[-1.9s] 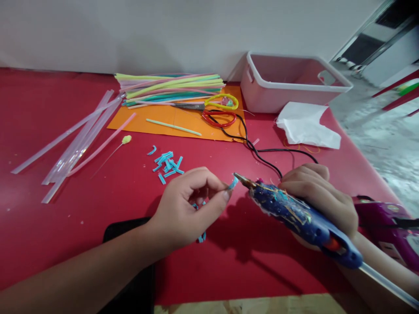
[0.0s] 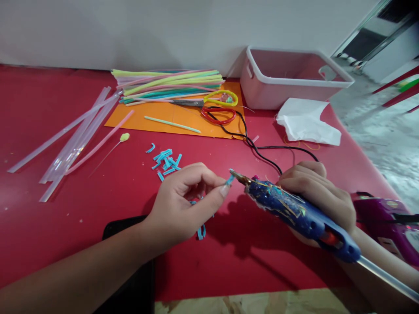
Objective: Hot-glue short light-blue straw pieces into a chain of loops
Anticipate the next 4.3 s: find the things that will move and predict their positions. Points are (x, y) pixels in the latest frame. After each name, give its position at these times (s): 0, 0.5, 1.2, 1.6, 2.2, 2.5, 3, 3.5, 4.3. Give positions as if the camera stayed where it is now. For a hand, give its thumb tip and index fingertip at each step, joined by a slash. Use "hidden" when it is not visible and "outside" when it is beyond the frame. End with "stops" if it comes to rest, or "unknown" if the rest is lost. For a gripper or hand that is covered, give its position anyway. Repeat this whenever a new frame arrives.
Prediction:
blue hot glue gun: (296, 213) (302, 220) (304, 223) (299, 226) (301, 215) (298, 212) (301, 223) (298, 222) (297, 214)
left hand: (223, 188)/(220, 198) (226, 189)/(221, 200) (231, 191)/(222, 199) stops

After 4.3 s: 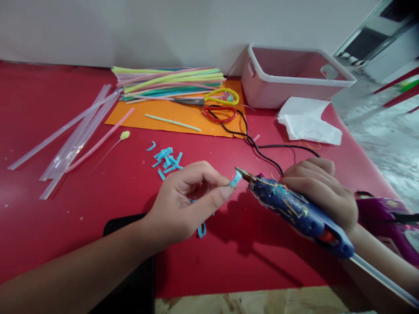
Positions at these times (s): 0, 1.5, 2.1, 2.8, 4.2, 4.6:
blue hot glue gun: (298, 213) (248, 181) stops
short light-blue straw piece: (236, 179) (255, 216) (220, 198) (202, 198) stops
left hand: (232, 189)/(228, 200) (240, 222)/(247, 226) (210, 202)/(210, 206) (174, 178)/(179, 172) (174, 158)/(180, 159) (178, 163)/(181, 163)
right hand: (286, 194)/(276, 194) (257, 218)/(248, 209) (275, 196)/(265, 181) (274, 192)/(263, 182) (274, 193)/(262, 191) (276, 194)/(264, 192)

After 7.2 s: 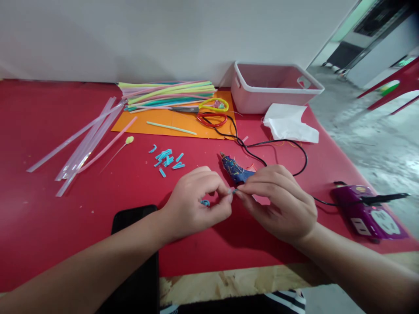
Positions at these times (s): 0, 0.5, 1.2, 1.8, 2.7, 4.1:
short light-blue straw piece: (233, 189) (233, 185) (236, 187) (234, 192) (234, 180) (219, 167)
left hand: (227, 195)/(224, 204) (226, 191)/(223, 198) (228, 192)/(224, 200) (232, 198)/(228, 204) (227, 186)/(224, 192) (212, 170)/(210, 181)
right hand: (239, 192)/(240, 193) (239, 185)/(238, 187) (237, 189)/(238, 186) (239, 193)/(236, 194) (253, 182)/(251, 187) (273, 183)/(252, 176)

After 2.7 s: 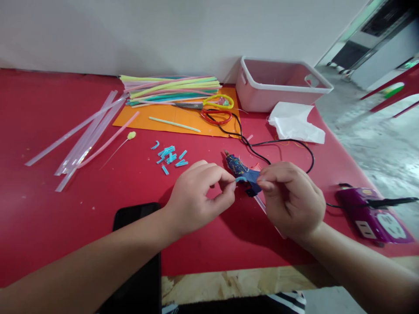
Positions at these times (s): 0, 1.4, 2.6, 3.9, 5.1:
blue hot glue gun: (242, 174) (242, 174) (262, 192) (272, 191) (282, 202)
short light-blue straw piece: (241, 179) (225, 165) (225, 159) (226, 159) (235, 181)
left hand: (233, 185)/(231, 191) (218, 169)/(216, 179) (218, 163)/(220, 167) (217, 164)/(220, 169) (228, 173)/(231, 178)
right hand: (262, 181)/(260, 187) (278, 183)/(258, 175) (257, 188)/(252, 180) (263, 182)/(260, 179) (268, 189)/(260, 187)

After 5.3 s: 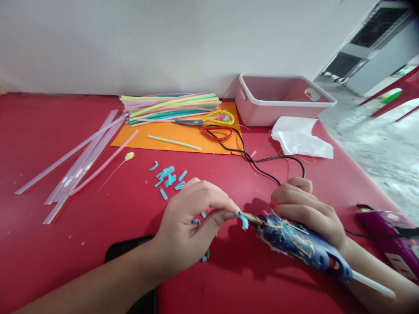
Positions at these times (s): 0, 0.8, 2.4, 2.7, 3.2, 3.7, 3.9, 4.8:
blue hot glue gun: (301, 246) (305, 245) (304, 246) (305, 246) (307, 249) (331, 212) (324, 209) (334, 217)
short light-blue straw piece: (244, 221) (244, 221) (246, 221) (245, 219) (244, 215) (246, 213) (255, 227) (258, 230)
left hand: (235, 209)/(239, 217) (236, 211)/(239, 219) (237, 215)/(241, 221) (237, 213)/(240, 217) (234, 211)/(238, 216) (237, 213)/(240, 221) (242, 223)/(241, 231) (241, 222)/(248, 227)
right hand: (282, 225)/(272, 221) (285, 225)/(275, 220) (282, 223)/(273, 219) (285, 224)/(274, 219) (285, 224)/(275, 221) (271, 206)/(275, 199) (262, 215)/(272, 210) (265, 229)/(280, 224)

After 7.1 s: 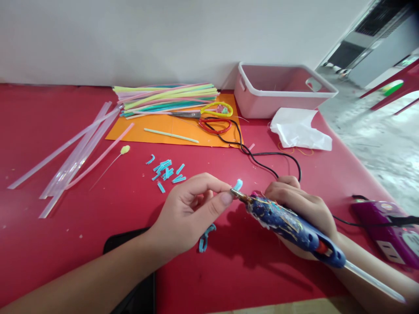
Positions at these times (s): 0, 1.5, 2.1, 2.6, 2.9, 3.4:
blue hot glue gun: (293, 229) (299, 230) (300, 228) (249, 184) (242, 188) (242, 188)
short light-blue straw piece: (238, 185) (237, 192) (237, 194) (241, 199) (254, 218) (258, 236)
left hand: (233, 194)/(230, 204) (226, 196)/(233, 202) (228, 195)/(231, 205) (226, 198)/(235, 203) (223, 213)/(245, 217) (225, 222)/(249, 233)
right hand: (269, 219)/(264, 213) (268, 214)/(268, 212) (269, 212)/(269, 213) (268, 199)/(255, 180) (264, 224)/(257, 207) (256, 244)/(260, 241)

